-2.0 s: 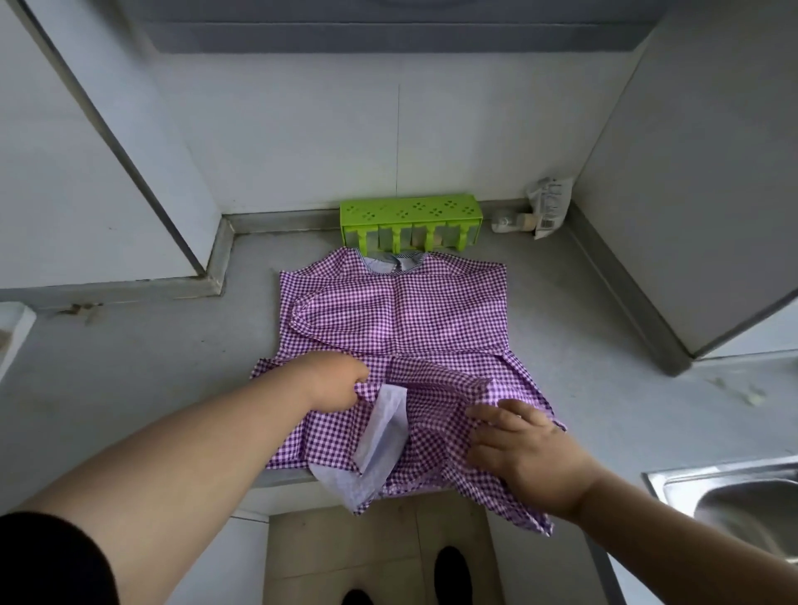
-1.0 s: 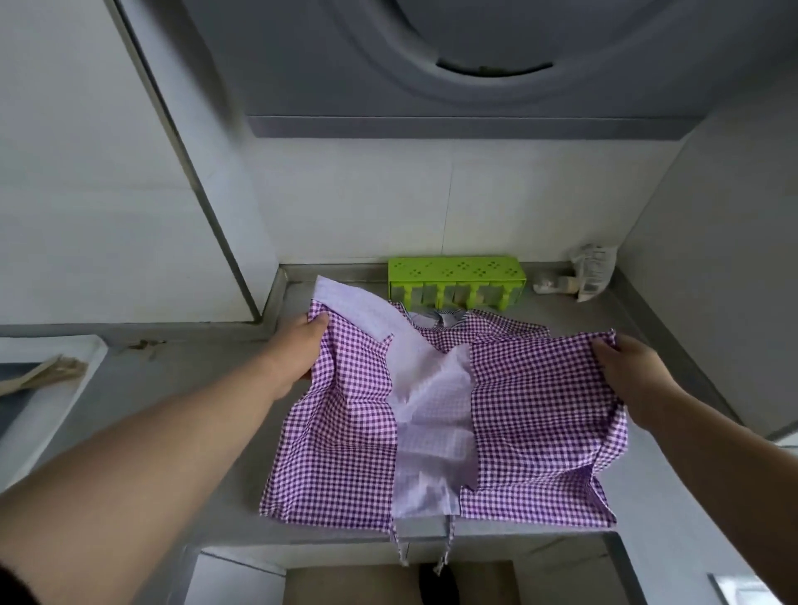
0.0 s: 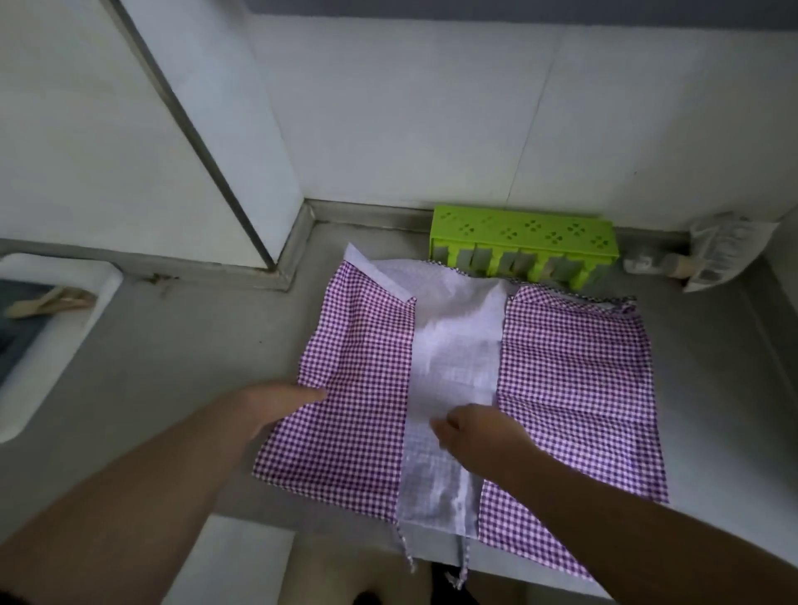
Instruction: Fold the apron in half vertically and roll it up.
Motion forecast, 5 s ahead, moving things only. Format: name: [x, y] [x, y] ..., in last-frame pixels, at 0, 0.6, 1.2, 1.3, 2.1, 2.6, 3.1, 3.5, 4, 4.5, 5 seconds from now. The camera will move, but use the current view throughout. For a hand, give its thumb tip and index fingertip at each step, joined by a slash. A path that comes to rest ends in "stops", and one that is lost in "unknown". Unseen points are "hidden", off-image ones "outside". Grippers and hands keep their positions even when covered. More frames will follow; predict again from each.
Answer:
purple checkered apron: [468, 399] [468, 411] [475, 429] [476, 429] [471, 405] [473, 418] [479, 423] [486, 433] [481, 447] [462, 493] [433, 515]
left hand: [334, 392]/[311, 392] [312, 459]/[313, 443] [322, 473]/[320, 452] [321, 481]/[321, 466] [347, 412]/[345, 388] [389, 388]/[367, 340] [371, 447]/[374, 425] [356, 558]/[371, 465] [308, 517]/[358, 482] [280, 518]/[287, 528] [268, 447]/[257, 460]
right hand: [434, 416]/[452, 439] [407, 490]/[418, 505] [422, 513]/[434, 516] [418, 521]/[433, 528] [472, 427]/[471, 426] [448, 372]/[453, 324] [514, 441]/[527, 431] [527, 583]/[538, 499] [561, 592]/[542, 528] [550, 599]/[545, 587] [582, 531]/[568, 528]

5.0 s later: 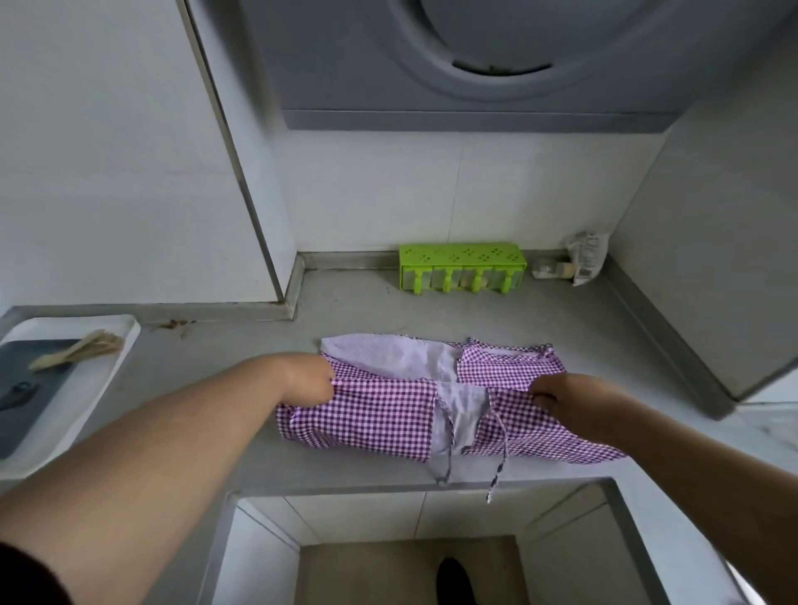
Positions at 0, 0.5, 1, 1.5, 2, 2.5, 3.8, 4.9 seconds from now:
purple checkered apron: [446, 405] [449, 383] [449, 391] [444, 394] [446, 389] [447, 387] [444, 387] [452, 376]
left hand: [325, 387]/[319, 398] [343, 319]/[333, 320] [411, 393]/[409, 353] [416, 395]/[418, 351] [413, 395]/[420, 342] [407, 398]/[434, 338] [355, 396]/[320, 393] [459, 347]/[447, 360]
right hand: [535, 390]/[528, 398] [503, 329]/[503, 334] [463, 359]/[453, 338] [441, 367]/[434, 365] [452, 303]/[447, 311] [461, 306]/[458, 286] [444, 361]/[436, 343] [495, 353]/[489, 377]

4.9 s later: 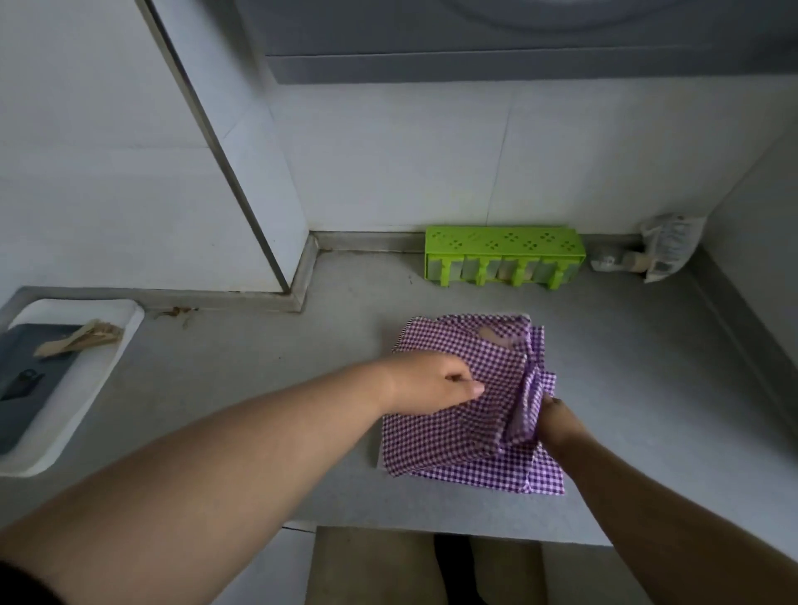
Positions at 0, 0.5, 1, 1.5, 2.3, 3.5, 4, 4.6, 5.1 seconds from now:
purple checkered apron: [471, 409] [476, 416] [464, 415] [453, 413] [462, 414] [464, 414] [470, 412] [472, 391] [463, 385]
left hand: [481, 387]/[465, 398] [447, 435]/[446, 386] [445, 453]/[445, 373] [441, 463]/[436, 370] [401, 372]/[405, 344] [427, 421]/[439, 379] [387, 443]/[424, 423] [428, 410]/[405, 387] [410, 367]/[398, 379]
right hand: [531, 380]/[521, 402] [522, 433]/[544, 409] [468, 414]/[476, 374] [457, 405]/[460, 362] [473, 410]/[487, 367] [475, 411]/[489, 369] [491, 455]/[491, 423] [508, 409]/[502, 392] [493, 358]/[492, 349]

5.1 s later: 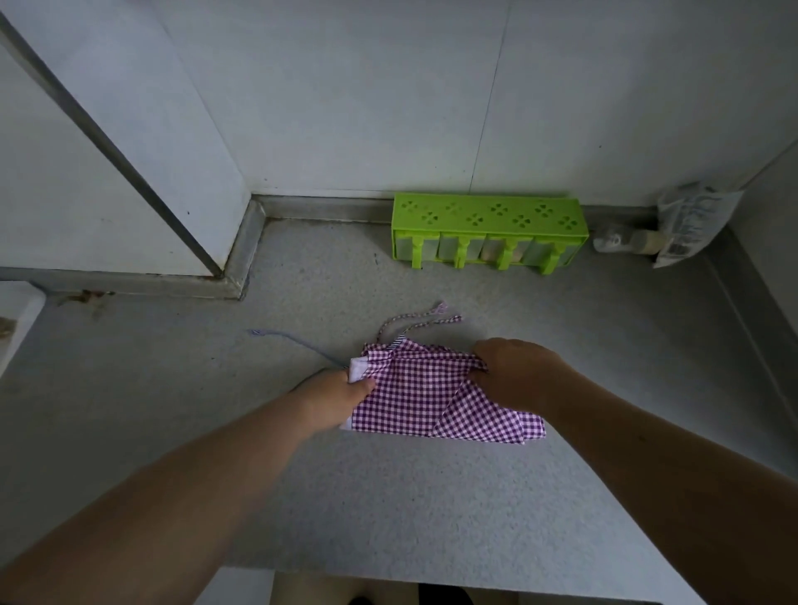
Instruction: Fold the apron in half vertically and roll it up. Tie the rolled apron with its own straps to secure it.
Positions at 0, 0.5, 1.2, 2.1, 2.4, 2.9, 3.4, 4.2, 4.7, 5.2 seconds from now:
purple checkered apron: [434, 397] [434, 391] [424, 403] [459, 375] [453, 391] [440, 418] [432, 434] [431, 462] [436, 464] [439, 462]
left hand: [371, 375]/[359, 383] [403, 376]/[415, 340] [385, 371]/[394, 358] [380, 374]/[389, 362] [382, 365]/[391, 357] [341, 377]/[359, 391] [355, 353]/[379, 354] [463, 397]/[447, 400] [476, 408]/[450, 396] [469, 395]/[467, 411]
right hand: [471, 368]/[471, 354] [458, 366]/[443, 341] [395, 340]/[388, 330] [406, 355]/[411, 346] [404, 411]/[415, 387] [386, 366]/[400, 368] [443, 353]/[438, 355] [463, 380]/[464, 401] [498, 416]/[497, 424] [512, 398]/[517, 410]

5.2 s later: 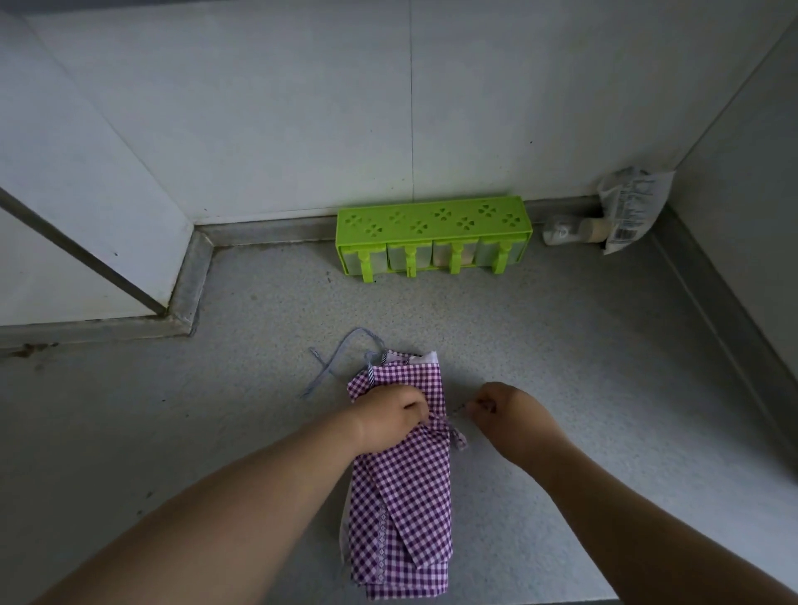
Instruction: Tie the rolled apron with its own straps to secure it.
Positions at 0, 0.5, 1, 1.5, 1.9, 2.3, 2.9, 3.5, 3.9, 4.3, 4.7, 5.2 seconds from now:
purple checkered apron: [401, 480] [400, 481] [399, 479] [396, 484] [393, 480] [383, 480] [382, 481] [385, 485] [386, 488] [398, 485] [403, 481] [406, 487]
left hand: [427, 407]/[427, 424] [432, 417]/[426, 411] [432, 403]/[422, 414] [430, 409]/[424, 411] [426, 400]/[422, 403] [424, 402]/[416, 409] [427, 407]/[415, 412] [428, 405]/[418, 413] [415, 390]/[405, 402] [419, 377]/[411, 392] [428, 403]/[427, 402] [432, 415]/[432, 410]
right hand: [470, 404]/[475, 416] [429, 394]/[430, 406] [430, 412]/[430, 398] [452, 403]/[450, 400] [431, 411]/[418, 408] [425, 415]/[427, 412] [446, 427]/[455, 445] [428, 412]/[435, 423] [442, 436]/[434, 442] [434, 433]/[439, 424] [454, 407]/[449, 431] [441, 403]/[434, 411]

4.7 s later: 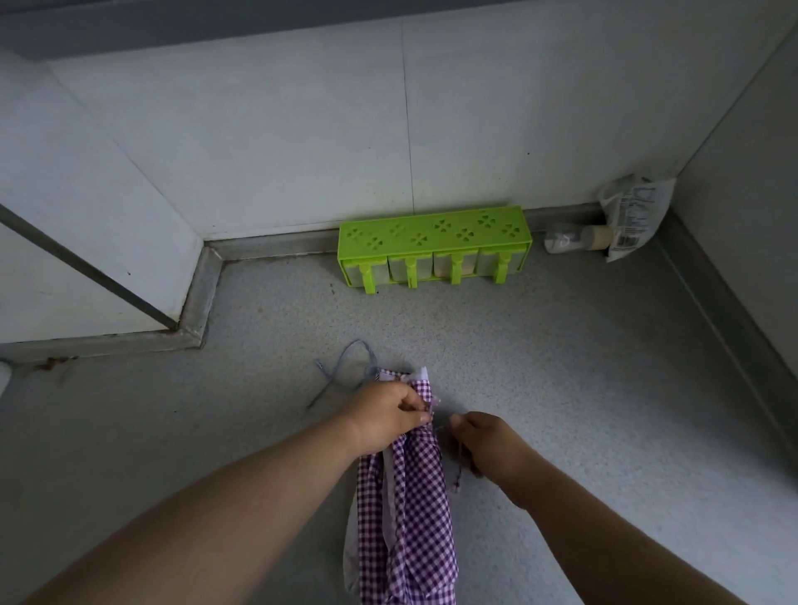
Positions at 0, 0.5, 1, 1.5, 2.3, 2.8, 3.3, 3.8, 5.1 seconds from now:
left hand: [428, 415]/[427, 414] [432, 426]/[432, 422] [435, 423]/[427, 421] [431, 424]/[430, 422] [434, 427]/[426, 418] [429, 428]/[435, 420] [431, 421]/[440, 414] [428, 419]/[440, 425] [363, 383]/[352, 402]
right hand: [454, 418]/[450, 442] [441, 414]/[434, 423] [450, 428]/[442, 427] [441, 418]/[427, 418] [436, 425]/[425, 420] [439, 439]/[431, 439] [440, 436]/[444, 432] [443, 439]/[448, 443] [401, 398]/[402, 379]

